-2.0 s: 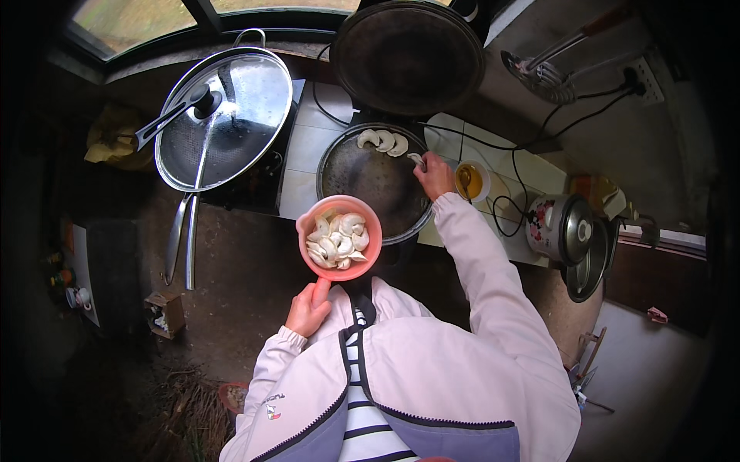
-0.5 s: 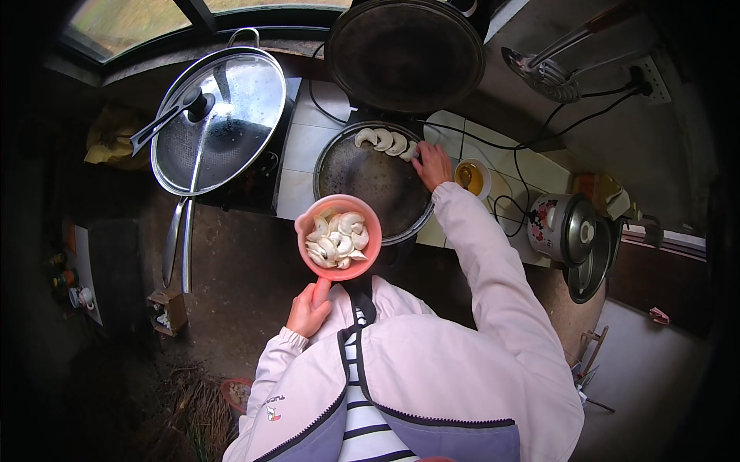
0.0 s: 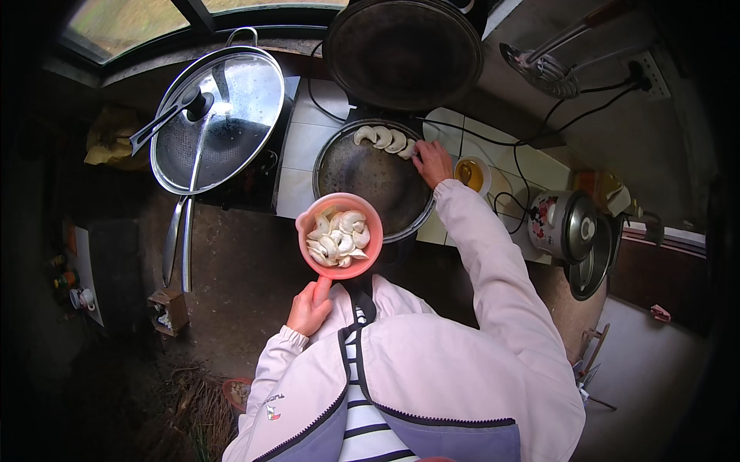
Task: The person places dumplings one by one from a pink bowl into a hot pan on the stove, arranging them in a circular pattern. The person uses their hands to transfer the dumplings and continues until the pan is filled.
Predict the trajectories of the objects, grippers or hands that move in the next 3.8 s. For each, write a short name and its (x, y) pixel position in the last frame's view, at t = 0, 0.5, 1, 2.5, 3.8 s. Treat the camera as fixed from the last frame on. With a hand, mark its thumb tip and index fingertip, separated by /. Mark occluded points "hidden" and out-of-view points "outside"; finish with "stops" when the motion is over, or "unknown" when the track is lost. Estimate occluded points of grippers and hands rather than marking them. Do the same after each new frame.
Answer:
right hand: (413, 158)/(417, 150) (375, 218)/(372, 204) (367, 231)/(360, 217) (421, 161)/(422, 170) (411, 164)/(423, 159)

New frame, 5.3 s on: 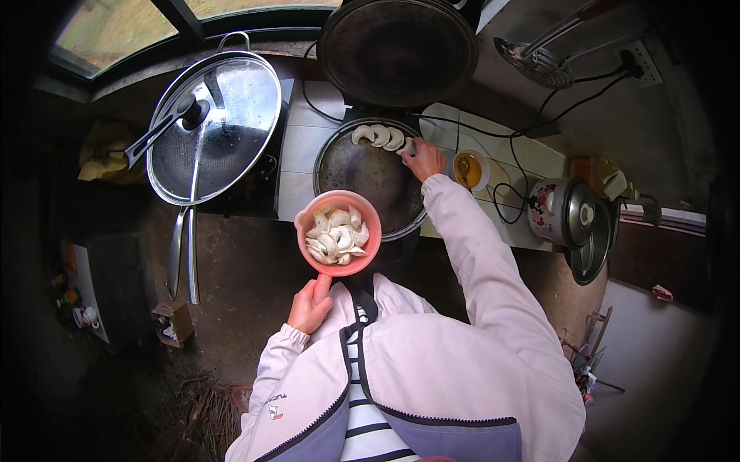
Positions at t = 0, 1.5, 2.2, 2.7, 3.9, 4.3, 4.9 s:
white crescent dumpling: hidden hidden (364, 220) (378, 219) (414, 181) stops
right hand: (402, 154)/(412, 142) (367, 216)/(362, 207) (377, 224)/(373, 215) (392, 217)/(386, 211) (413, 182)/(419, 177) (423, 190)/(427, 179) (416, 181)/(422, 171)

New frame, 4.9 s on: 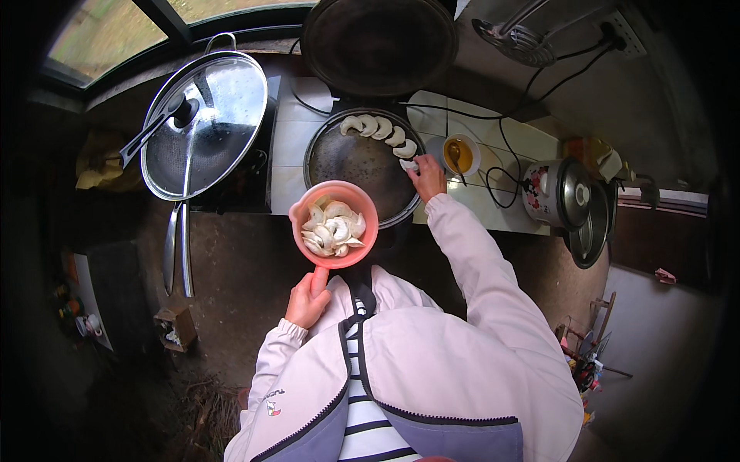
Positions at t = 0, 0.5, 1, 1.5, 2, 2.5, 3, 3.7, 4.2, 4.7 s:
white crescent dumpling: hidden hidden hidden hidden (331, 237) (386, 196) (409, 182) stops
right hand: (409, 169)/(414, 160) (407, 167)/(414, 158) (378, 191)/(380, 179) (334, 240)/(329, 225) (327, 245)/(329, 229) (393, 193)/(391, 189) (411, 179)/(414, 181) (406, 190)/(409, 180) (406, 186)/(410, 177) (396, 186)/(397, 179)

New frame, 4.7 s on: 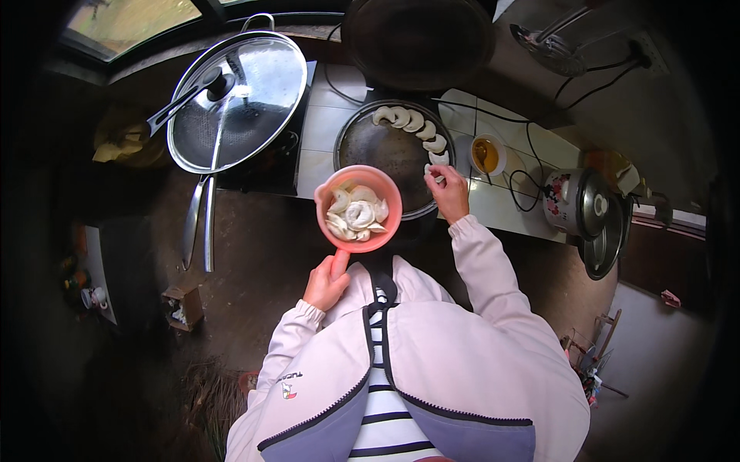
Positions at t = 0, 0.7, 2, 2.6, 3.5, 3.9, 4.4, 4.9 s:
pink bowl with handle: (360, 209) (360, 212) (351, 210) (354, 210) (356, 211) (361, 212) (348, 209) (344, 211)
white crescent dumpling: hidden (360, 220) (419, 187) (422, 187) stops
white crescent dumpling: hidden hidden hidden hidden hidden (360, 215) (415, 174) (413, 191)
right hand: (425, 179)/(427, 172) (361, 228)/(366, 214) (426, 185)/(432, 189) (428, 192)/(434, 190) (415, 190)/(418, 183) (379, 219)/(375, 214) (420, 159)/(418, 163) (405, 186)/(411, 184)

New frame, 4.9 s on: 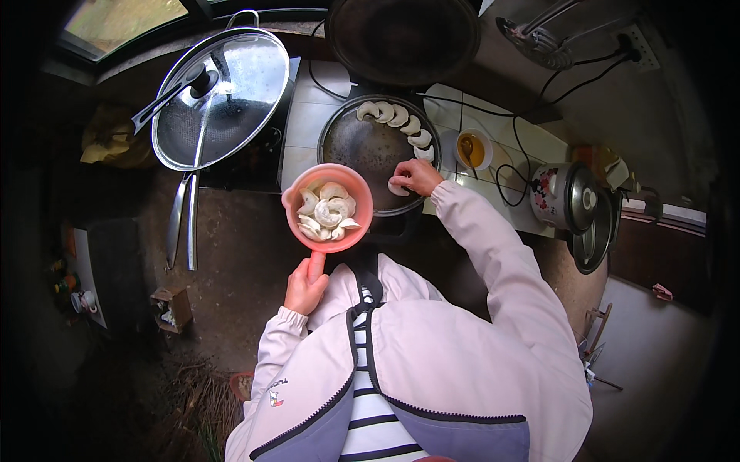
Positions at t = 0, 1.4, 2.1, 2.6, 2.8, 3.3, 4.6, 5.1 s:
pink bowl with handle: (328, 208) (330, 207) (317, 213) (318, 211) (318, 211) (315, 208) stops
right hand: (390, 182)/(396, 180) (397, 165)/(395, 157) (371, 112)/(377, 107) (369, 113)/(376, 114) (367, 113)/(376, 113) (388, 105)/(393, 107) (392, 116)/(392, 110) (387, 116)/(389, 111)

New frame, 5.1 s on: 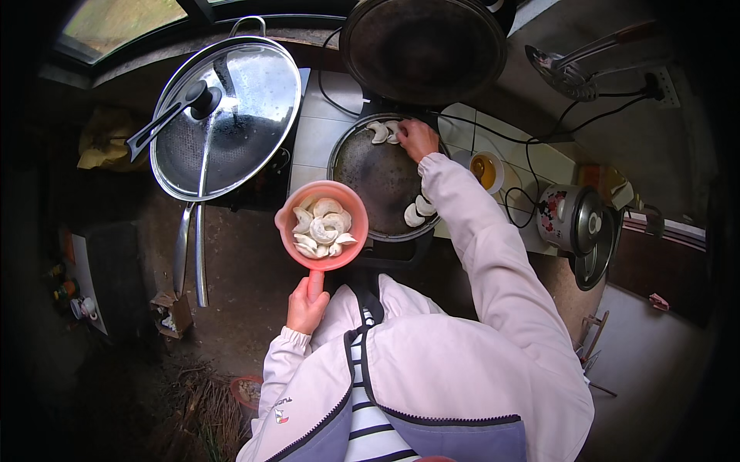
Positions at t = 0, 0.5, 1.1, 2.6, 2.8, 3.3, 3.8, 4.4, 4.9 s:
pink bowl with handle: (323, 225) (322, 225) (335, 220) (340, 225) (333, 227) (320, 231) (319, 234) (325, 231) (327, 229)
white crescent dumpling: hidden hidden hidden (371, 190) (380, 161) (369, 143) (363, 140) stops
right hand: (398, 132)/(400, 127) (428, 132)/(427, 124) (362, 192)/(359, 184) (383, 189)/(363, 178) (387, 157)/(374, 151) (368, 143)/(369, 139) (371, 134)/(372, 129) (365, 147)/(363, 132) (366, 146)/(364, 132)

